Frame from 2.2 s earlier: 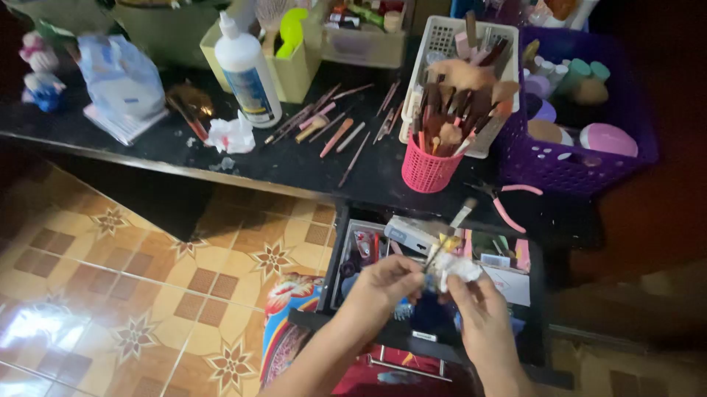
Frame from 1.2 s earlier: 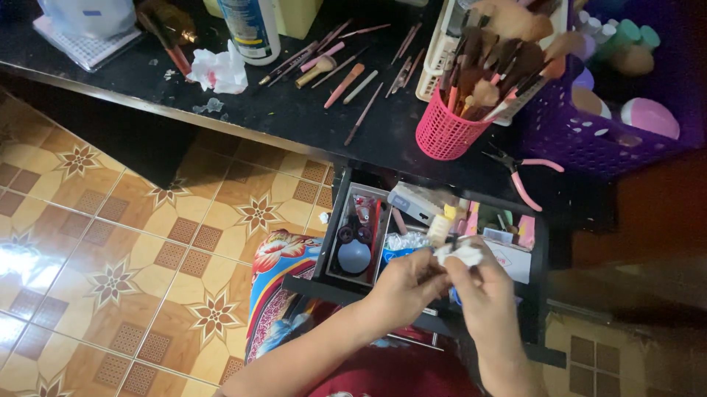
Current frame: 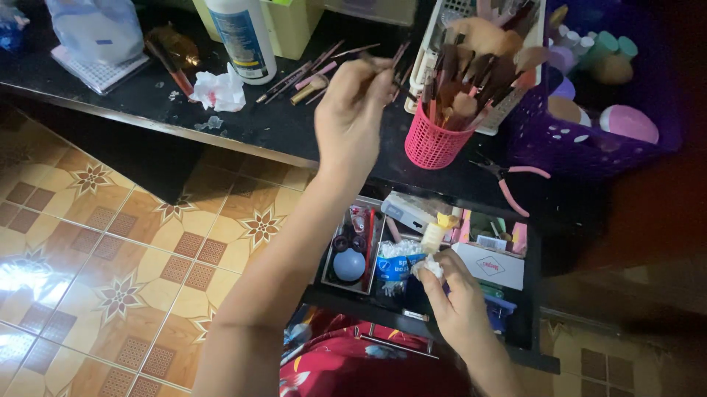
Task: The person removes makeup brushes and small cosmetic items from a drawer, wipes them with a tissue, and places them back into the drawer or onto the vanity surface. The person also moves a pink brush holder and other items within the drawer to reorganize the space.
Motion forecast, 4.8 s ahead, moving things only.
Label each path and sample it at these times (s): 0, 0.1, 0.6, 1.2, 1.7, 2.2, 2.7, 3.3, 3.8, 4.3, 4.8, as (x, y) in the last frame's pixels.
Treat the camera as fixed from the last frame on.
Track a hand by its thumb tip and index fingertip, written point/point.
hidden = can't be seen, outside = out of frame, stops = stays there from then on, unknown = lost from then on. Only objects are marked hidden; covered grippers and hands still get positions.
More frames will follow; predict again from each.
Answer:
crumpled white tissue: (429, 267) (426, 266) (424, 270) (419, 274) (422, 271) (455, 266) (450, 270) (437, 274) (440, 267) stops
long thin mauve makeup brush: hidden hidden hidden (364, 112) (397, 175) (441, 258) (437, 261) (426, 250) (395, 76) (425, 87) hidden
left hand: (386, 79)/(391, 76) (403, 70)/(405, 61) (421, 74)/(427, 64) (354, 131)/(348, 127) (329, 137)/(333, 117) (432, 259)/(442, 258) (445, 261)/(444, 256) (423, 232)/(414, 235) (381, 73)/(383, 75) (422, 95)/(425, 81) (291, 83)/(293, 83)
right hand: (423, 271)/(423, 271) (423, 273)/(422, 275) (420, 275)/(416, 271) (415, 278)/(415, 263) (419, 278)/(417, 263) (457, 271)/(447, 249) (446, 274)/(437, 259) (437, 275)/(431, 270) (443, 271)/(432, 268) (442, 268)/(424, 266) (439, 268)/(423, 262)

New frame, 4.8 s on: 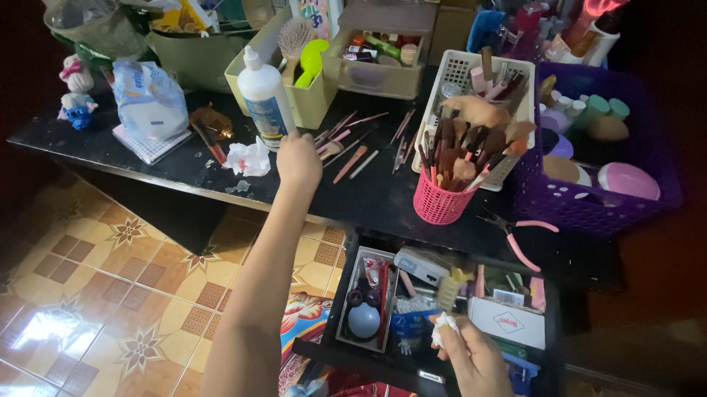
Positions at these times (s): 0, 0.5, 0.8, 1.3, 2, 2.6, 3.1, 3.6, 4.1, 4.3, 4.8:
crumpled white tissue: (443, 326) (445, 326) (455, 316) (471, 319) (447, 328) (454, 330) (454, 328) (454, 328) (448, 324) stops
slim pink makeup brush: (310, 145) (318, 138) (368, 193) (470, 308) (432, 310) (371, 238) (437, 148) hidden hidden hidden hidden
left hand: (306, 150)/(308, 150) (311, 156)/(317, 150) (357, 219)/(352, 209) (458, 334)/(451, 332) (432, 294)/(424, 306) (374, 235)/(382, 243) (442, 162)/(429, 122) (394, 137)/(394, 128) (338, 134)/(338, 125) (344, 130)/(341, 126) (339, 140)/(332, 123)
right hand: (446, 327)/(431, 320) (447, 326)/(430, 324) (461, 318)/(445, 336) (470, 318)/(453, 314) (441, 332)/(436, 347) (451, 335)/(439, 347) (453, 329)/(437, 335) (454, 324)/(437, 335) (449, 327)/(429, 333) (443, 319)/(430, 330) (446, 321)/(430, 328)

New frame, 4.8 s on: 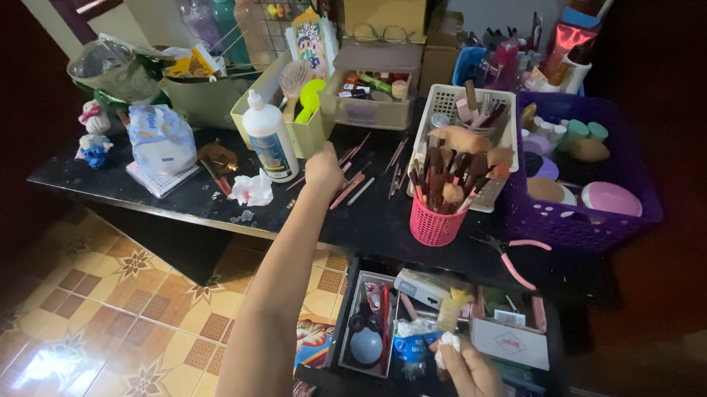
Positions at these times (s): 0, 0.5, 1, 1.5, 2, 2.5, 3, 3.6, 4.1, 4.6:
crumpled white tissue: (447, 346) (452, 345) (467, 344) (474, 353) (458, 362) (454, 362) (447, 356) stops
slim rose makeup brush: hidden (362, 195) (469, 326) (454, 346) (445, 358) (368, 273) (405, 189) hidden hidden hidden
thin dark pink eye brush: hidden hidden (342, 170) (342, 170) (342, 170) (342, 170) (342, 170) (342, 170) (344, 161) (345, 155)
left hand: (337, 170)/(330, 155) (354, 223)/(350, 207) (447, 352)/(441, 349) (449, 338)/(451, 331) (445, 357)/(444, 356) (360, 263)/(369, 265) (407, 184)/(405, 183) (383, 177)/(382, 172) (349, 172)/(340, 160) (336, 180)/(333, 159)
right hand: (445, 345)/(431, 353) (463, 343)/(436, 330) (465, 345)/(452, 357) (469, 356)/(459, 335) (449, 363)/(439, 372) (452, 361)/(439, 371) (446, 355)/(431, 369) stops

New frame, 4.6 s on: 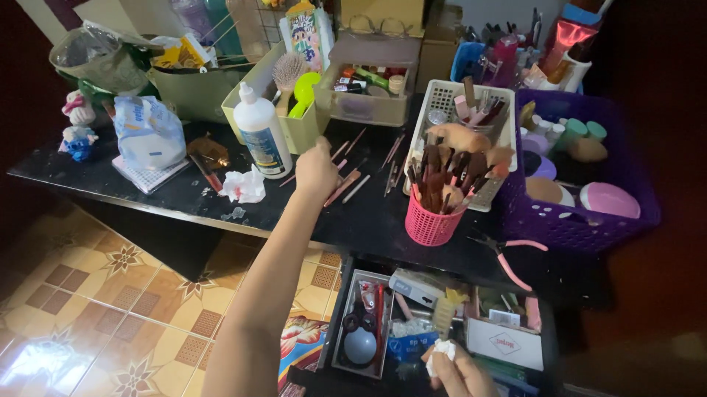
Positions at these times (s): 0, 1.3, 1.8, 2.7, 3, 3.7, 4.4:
crumpled white tissue: (442, 353) hidden hidden (466, 353) (462, 356) (452, 359) (452, 356)
thin dark pink eye brush: (338, 151) hidden hidden (375, 216) (413, 198) hidden hidden
left hand: (328, 177)/(326, 155) (456, 344)/(460, 332) (455, 336)/(460, 327) (372, 214)/(376, 207) (423, 200)/(417, 187) (347, 169)/(343, 156) (357, 173)/(351, 156)

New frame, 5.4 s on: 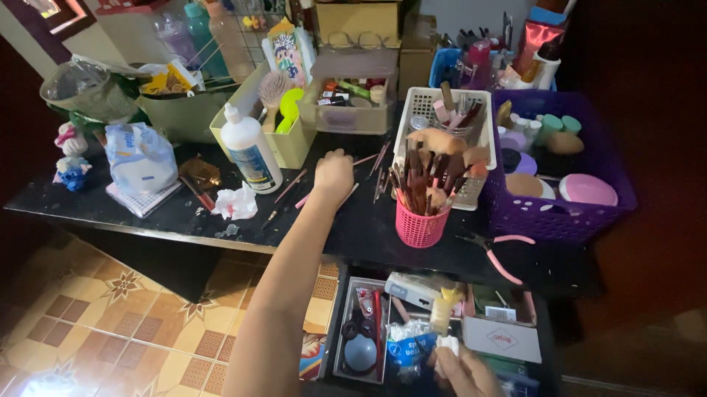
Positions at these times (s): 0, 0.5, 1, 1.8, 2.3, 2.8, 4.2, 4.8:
crumpled white tissue: (447, 346) (443, 350) (440, 350) (457, 336) (449, 348) (452, 356) (444, 356) (441, 358)
thin pink angled liner brush: (365, 160) (364, 155) (361, 155) (361, 235) (432, 341) (437, 351) (391, 180) hidden
left hand: (345, 170)/(347, 169) (347, 165)/(350, 164) (349, 172)/(352, 167) (357, 237)/(359, 233) (432, 347)/(434, 333) (434, 355)/(430, 354) (413, 200)/(401, 186) (364, 179)/(365, 179)
right hand: (440, 346)/(431, 361) (435, 340)/(425, 353) (433, 344)/(421, 359) (459, 337)/(439, 322) (441, 349)/(437, 352) (441, 357)/(435, 359) (437, 354)/(424, 367) (432, 359)/(424, 372)

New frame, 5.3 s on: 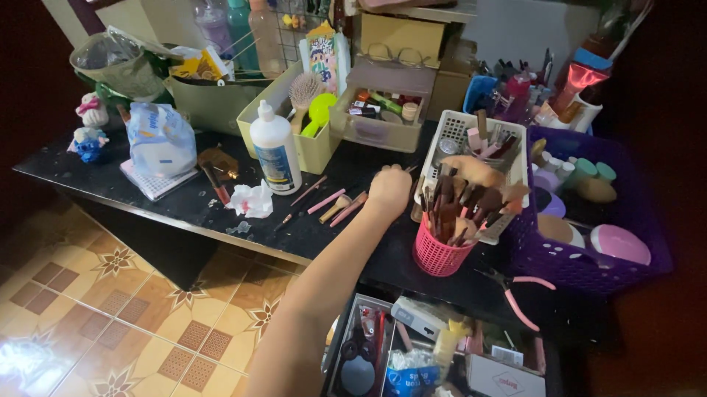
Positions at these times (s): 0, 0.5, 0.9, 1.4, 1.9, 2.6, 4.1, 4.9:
crumpled white tissue: (445, 388) (444, 387) (445, 382) (458, 373) (453, 377) (466, 385) (449, 394) (448, 389)
thin pink detail brush: (409, 170) (398, 184) (388, 195) (369, 207) (369, 207) (369, 207) (369, 207) hidden
small rose-gold makeup brush: hidden hidden hidden (361, 199) (449, 354) (439, 357) (373, 271) hidden
left hand: (401, 184)/(399, 182) (383, 190)/(384, 184) (368, 197)/(376, 194) (345, 216)/(356, 211) (449, 358)/(453, 333) (436, 351)/(435, 356) (370, 269)/(375, 264) (387, 208)/(386, 212)

